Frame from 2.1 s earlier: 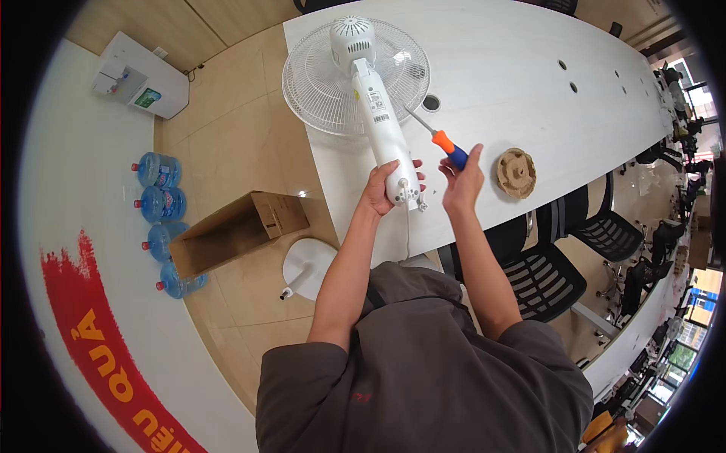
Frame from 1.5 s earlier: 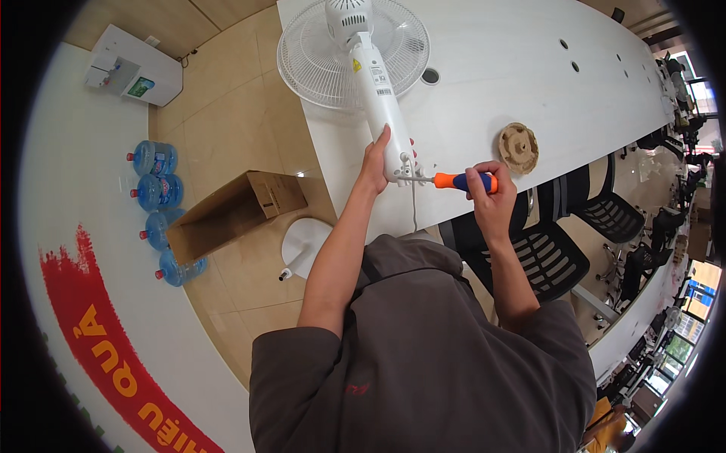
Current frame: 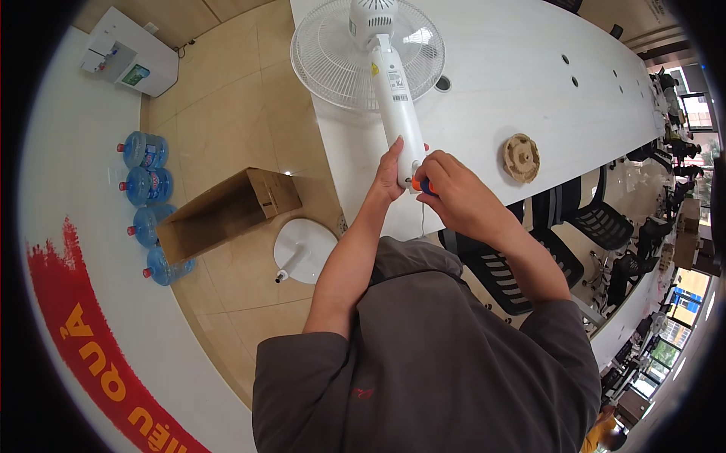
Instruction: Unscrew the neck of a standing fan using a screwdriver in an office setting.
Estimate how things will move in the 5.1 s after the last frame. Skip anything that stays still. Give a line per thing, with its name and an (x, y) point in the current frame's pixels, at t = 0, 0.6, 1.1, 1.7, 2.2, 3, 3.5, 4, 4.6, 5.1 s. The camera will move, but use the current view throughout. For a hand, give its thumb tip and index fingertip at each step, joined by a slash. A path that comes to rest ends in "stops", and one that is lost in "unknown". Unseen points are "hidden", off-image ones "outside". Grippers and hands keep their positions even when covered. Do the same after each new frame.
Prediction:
left hand: (398, 136)/(420, 143) (404, 137)/(424, 143) (408, 140)/(428, 147) (402, 134)/(424, 142) (401, 134)/(420, 140) (402, 144)/(406, 146) stops
right hand: (425, 199)/(424, 180) (431, 195)/(433, 172) (431, 205)/(430, 184) (430, 199)/(428, 184) (426, 195)/(431, 176) (419, 201)/(416, 192) (417, 185)/(421, 170) (422, 196)/(426, 177) (419, 190)/(431, 175) (424, 194)/(431, 175)

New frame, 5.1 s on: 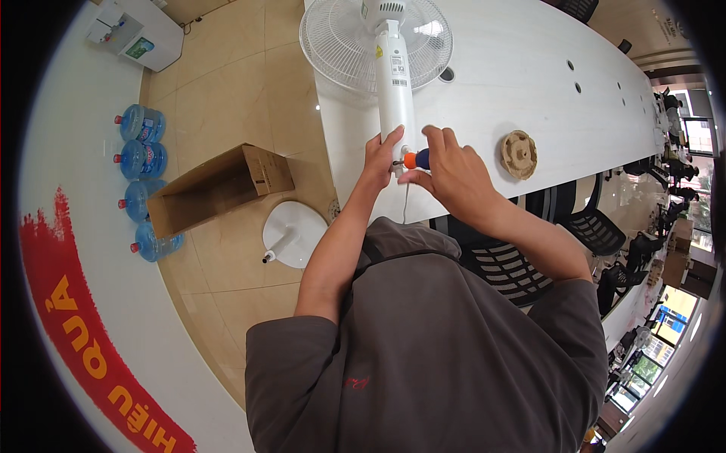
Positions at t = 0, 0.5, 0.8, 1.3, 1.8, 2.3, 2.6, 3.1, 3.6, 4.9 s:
right hand: (422, 176)/(430, 157) (419, 168)/(431, 145) (418, 180)/(423, 165) (421, 176)/(418, 151) (420, 175)/(419, 153) (420, 176)/(421, 156) (423, 169)/(429, 145) (417, 179)/(413, 148) (422, 168)/(417, 147) (428, 155)/(431, 136)

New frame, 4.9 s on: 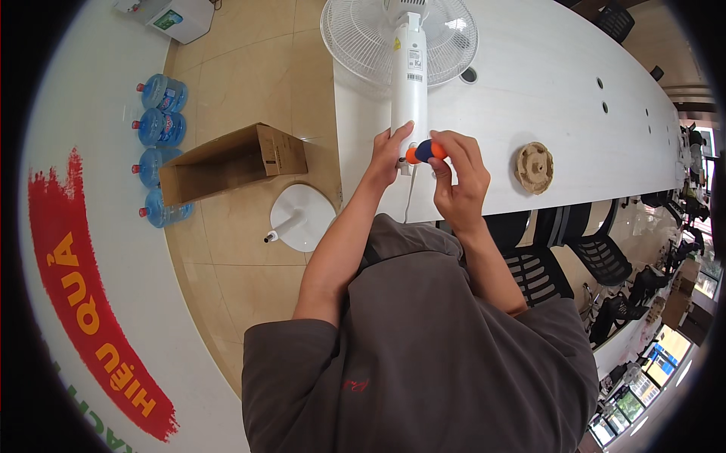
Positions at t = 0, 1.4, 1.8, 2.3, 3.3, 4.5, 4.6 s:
orange and blue screwdriver: (419, 153) (421, 152) (418, 156) (414, 156) (415, 150) (415, 131) (417, 132)
right hand: (432, 155)/(436, 136) (424, 161)/(438, 136) (426, 164)/(428, 142) (425, 161)/(422, 138) (423, 154)/(424, 129) (389, 160)/(395, 130) (391, 158)/(401, 125)

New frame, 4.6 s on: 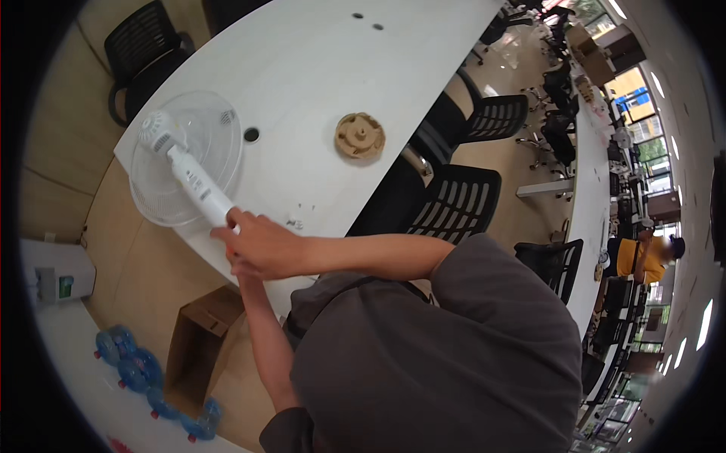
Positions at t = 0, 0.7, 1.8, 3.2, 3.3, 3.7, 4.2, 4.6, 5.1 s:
orange and blue screwdriver: (235, 230) (221, 267) (214, 270) (221, 263) (216, 269) (216, 268) (219, 259) (224, 258) (220, 263)
right hand: (239, 263)/(221, 238) (245, 246)/(227, 219) (256, 241)/(233, 234) (257, 246)/(233, 229) (256, 245)/(233, 233) (249, 245)/(228, 222) (251, 242)/(233, 216) (251, 240)/(241, 218) (253, 237)/(248, 221)

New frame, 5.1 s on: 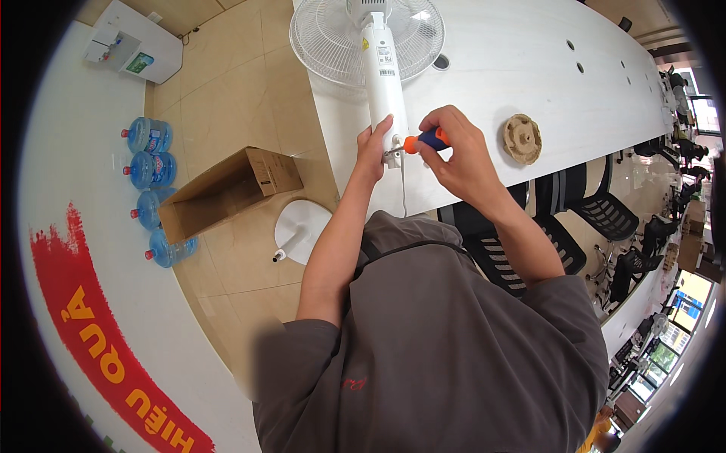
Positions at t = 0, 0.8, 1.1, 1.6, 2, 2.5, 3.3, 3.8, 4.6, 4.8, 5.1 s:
orange and blue screwdriver: (415, 144) (484, 153) (481, 153) (476, 157) stops
left hand: (388, 116)/(391, 122) (383, 118)/(392, 124) (381, 118)/(391, 125) (380, 119)/(389, 126) (377, 121)/(386, 127) (377, 122)/(386, 128) (375, 120)/(391, 126) (364, 117)/(397, 119) (371, 116)/(398, 116) (377, 115)/(400, 118) (381, 117)/(403, 122)
right hand: (419, 145)/(428, 129) (492, 149)/(497, 147) (484, 152)/(492, 152) (476, 168)/(483, 158) (460, 153)/(468, 141) (443, 137)/(445, 134) (448, 155)/(449, 147) (393, 145)/(408, 122) (380, 153)/(412, 119) stops

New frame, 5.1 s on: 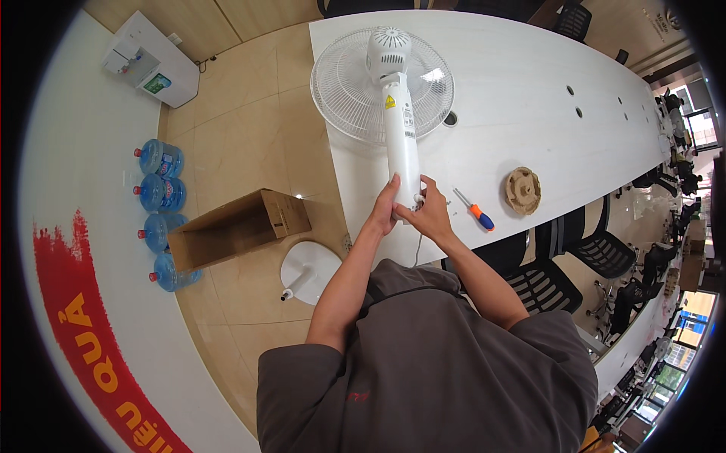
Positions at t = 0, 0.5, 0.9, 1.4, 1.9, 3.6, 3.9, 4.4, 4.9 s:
white standing fan head and neck: (395, 99) (398, 102) (397, 98) (397, 95) (402, 113) (460, 155) (446, 146) (444, 147) (409, 139)
round white front fan grille: hidden hidden hidden (256, 24) (316, 29) (197, 110) stops
left hand: (396, 173)/(414, 177) (397, 177)/(411, 181) (419, 167)/(422, 166) (419, 194)/(411, 173) (401, 215)/(387, 185) (305, 152)/(309, 151) (352, 148)/(352, 139) (390, 150)/(377, 136) (363, 162)/(341, 147)
right hand: (396, 208)/(422, 178) (392, 80)/(431, 57) (370, 56)/(399, 40) (413, 51)/(434, 42) (444, 87)/(456, 74) (498, 165)/(489, 160) (491, 162)/(480, 153) (454, 160)/(470, 148) (446, 145)/(445, 136)

